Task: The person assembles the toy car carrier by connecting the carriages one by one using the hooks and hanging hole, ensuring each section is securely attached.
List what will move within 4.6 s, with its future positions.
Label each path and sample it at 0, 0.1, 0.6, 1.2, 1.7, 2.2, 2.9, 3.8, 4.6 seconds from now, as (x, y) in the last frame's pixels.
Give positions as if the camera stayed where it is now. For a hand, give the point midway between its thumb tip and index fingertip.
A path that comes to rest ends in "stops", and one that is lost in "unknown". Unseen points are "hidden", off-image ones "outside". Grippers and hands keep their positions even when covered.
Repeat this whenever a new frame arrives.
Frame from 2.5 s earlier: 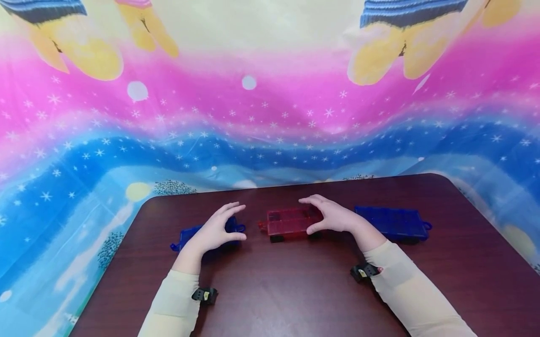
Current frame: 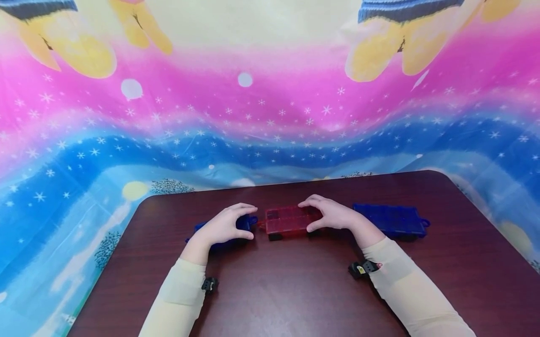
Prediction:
left hand: (258, 222) (259, 223) (263, 225) (263, 227) (264, 224) (273, 216) unknown

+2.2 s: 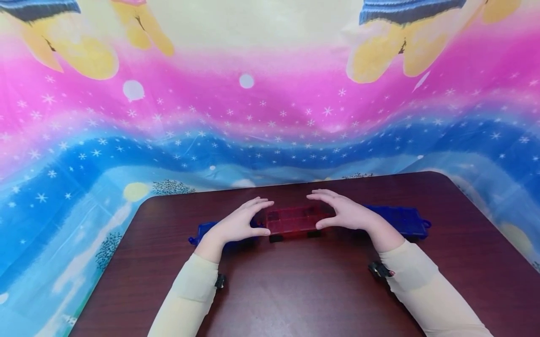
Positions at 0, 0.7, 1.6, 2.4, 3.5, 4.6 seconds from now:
blue toy carriage: (389, 223) (389, 223) (389, 222) (379, 221) (366, 220) hidden
right hand: (315, 211) (358, 212) (378, 223) (369, 222) (356, 221) unknown

